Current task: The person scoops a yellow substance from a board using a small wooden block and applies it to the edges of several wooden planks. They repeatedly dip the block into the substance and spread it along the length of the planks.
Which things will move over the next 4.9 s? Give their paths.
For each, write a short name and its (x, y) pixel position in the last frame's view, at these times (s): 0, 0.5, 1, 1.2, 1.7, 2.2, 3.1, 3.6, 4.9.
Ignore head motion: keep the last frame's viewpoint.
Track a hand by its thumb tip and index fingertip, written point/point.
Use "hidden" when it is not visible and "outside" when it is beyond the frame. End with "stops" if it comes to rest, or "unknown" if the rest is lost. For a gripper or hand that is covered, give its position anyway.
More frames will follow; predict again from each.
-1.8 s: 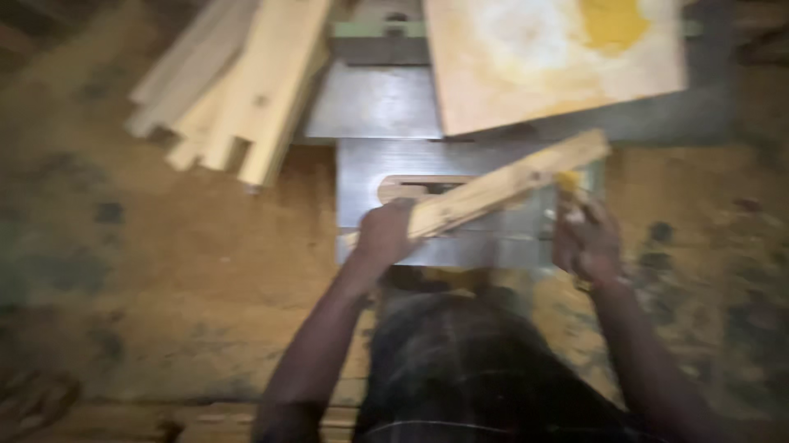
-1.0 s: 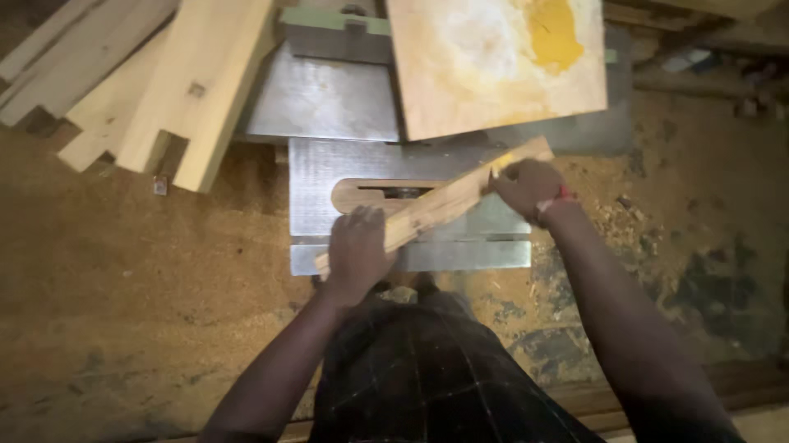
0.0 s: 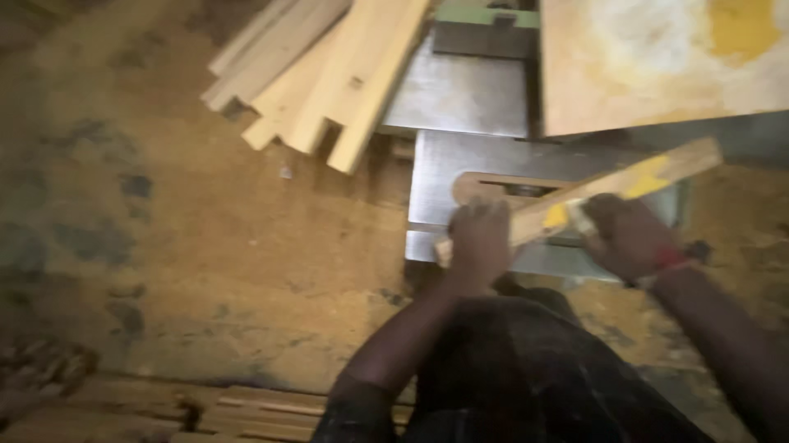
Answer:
narrow wooden plank: (577, 203) (571, 207) (568, 222) (566, 216) (559, 222) (575, 221) (606, 220) (594, 198) (571, 189)
small flat putty scraper: (584, 224) (632, 208) (676, 216) (625, 234) (574, 224) (681, 192) (654, 226) (578, 259) (579, 214)
left hand: (523, 249)/(502, 220) (528, 248)/(507, 209) (523, 254)/(503, 218) (519, 254)/(499, 221) (520, 255)/(503, 222) (524, 259)/(507, 217) (531, 275)/(536, 207) (511, 267)/(515, 203) (500, 259)/(499, 211)
right hand: (574, 243)/(577, 216) (634, 233)/(629, 196) (678, 236)/(675, 203) (658, 256)/(633, 237) (617, 235)/(590, 230) (712, 227)/(675, 199) (649, 239)/(651, 212) (564, 266)/(588, 237) (557, 211)/(588, 206)

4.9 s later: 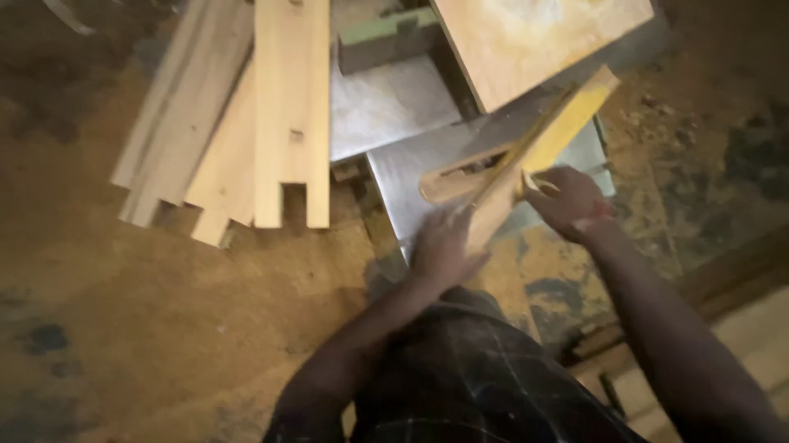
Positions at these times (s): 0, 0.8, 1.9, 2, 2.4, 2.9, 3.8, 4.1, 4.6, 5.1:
small flat putty scraper: (538, 186) (509, 238) (470, 284) (473, 289) (464, 271) (478, 270) (471, 274) (495, 259) (462, 278) (462, 234)
left hand: (487, 249)/(467, 205) (444, 242)/(446, 240) (434, 233)/(443, 241) (432, 235)/(440, 242) (430, 235)/(444, 234) (434, 238)/(436, 239) (417, 232)/(431, 227) (423, 230)/(431, 229) (427, 221)/(432, 220) (422, 220)/(436, 223)
right hand: (523, 190)/(539, 175) (498, 237)/(509, 215) (464, 288)/(467, 268) (467, 298)/(466, 272) (467, 285)/(460, 252) (491, 295)/(469, 268) (477, 292)/(465, 262) (485, 268)/(480, 242) (452, 277)/(453, 252) (474, 254)/(462, 224)

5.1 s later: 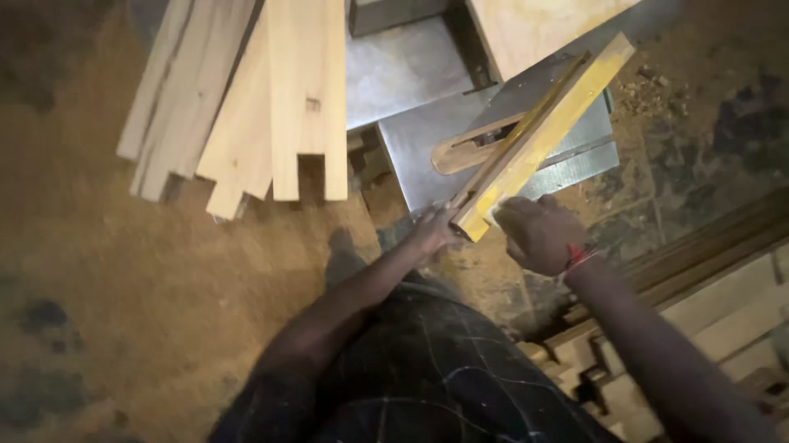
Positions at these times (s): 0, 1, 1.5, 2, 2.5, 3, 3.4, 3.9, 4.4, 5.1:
narrow wooden plank: (540, 139) (543, 140) (546, 138) (538, 138) (529, 135) (536, 133) (523, 131) (543, 141) (528, 142) (541, 146)
small flat putty scraper: (498, 218) (523, 196) (489, 270) (523, 245) (506, 232) (486, 230) (483, 259) (542, 189) (542, 170) (534, 186)
left hand: (448, 202)/(460, 204) (464, 225)/(463, 217) (465, 203)/(473, 192) (442, 263)/(440, 252) (438, 248)/(436, 239) (425, 237)/(428, 230) (422, 229)/(427, 221) (455, 225)/(451, 213) (433, 200)/(449, 212) (462, 186)/(465, 202)
right hand: (511, 238)/(497, 207) (514, 206)/(527, 183) (477, 267)/(483, 256) (519, 255)/(518, 225) (495, 242)/(505, 214) (477, 216)/(490, 226) (480, 266)/(484, 248) (538, 208)/(543, 180) (536, 173)/(547, 164) (542, 210)/(530, 177)

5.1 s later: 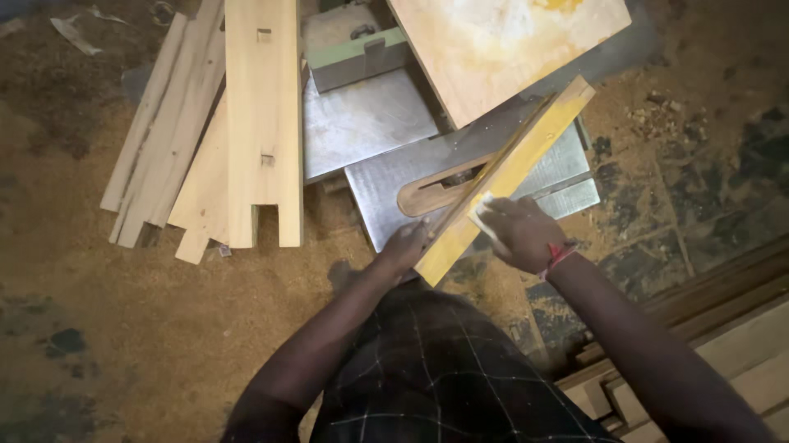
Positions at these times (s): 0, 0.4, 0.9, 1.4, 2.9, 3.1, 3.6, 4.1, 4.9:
narrow wooden plank: (503, 180) (501, 188) (507, 180) (509, 186) (496, 158) (509, 159) (539, 148) (536, 167) (511, 164)
small flat putty scraper: (486, 221) (485, 227) (506, 212) (527, 201) (546, 263) (541, 253) (532, 244) (559, 228) (503, 187)
left hand: (426, 222)/(435, 237) (431, 223)/(436, 239) (439, 229)/(437, 239) (439, 231)/(436, 239) (486, 168)/(476, 162) (484, 189)/(472, 178) (488, 229)/(513, 187) (484, 236)/(502, 215) (436, 248)/(440, 221)
right hand: (495, 246)/(481, 213) (489, 238)/(482, 209) (512, 220)/(496, 193) (533, 213)/(522, 186) (544, 259)/(530, 251) (538, 244)/(521, 236) (546, 225)/(513, 228) (572, 219)/(546, 204) (490, 198)/(503, 186)

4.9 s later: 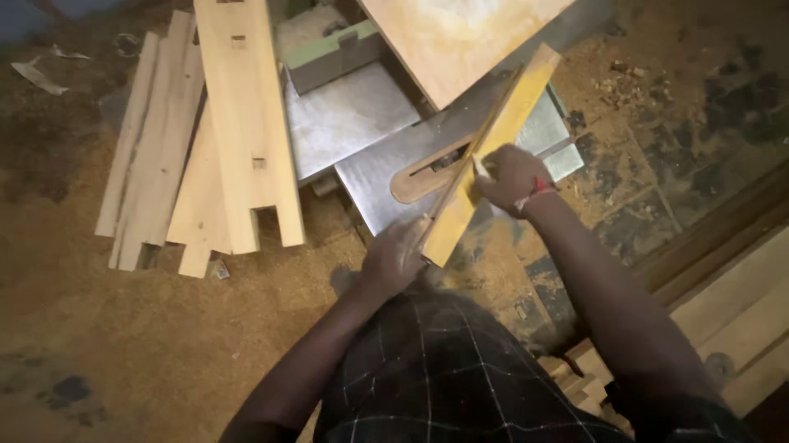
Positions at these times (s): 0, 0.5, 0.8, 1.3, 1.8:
narrow wooden plank: (488, 150) (479, 160) (479, 159) (531, 151) (498, 145)
small flat putty scraper: (483, 175) (470, 259) (496, 254) (516, 219) (489, 182)
left hand: (421, 245)/(422, 217) (407, 241)/(404, 208) (407, 231)/(405, 214) (482, 211)/(476, 188) (438, 219)/(433, 199)
right hand: (472, 187)/(484, 174) (441, 253)/(455, 250) (497, 239)/(480, 227) (510, 230)/(510, 206) (482, 192)/(492, 182)

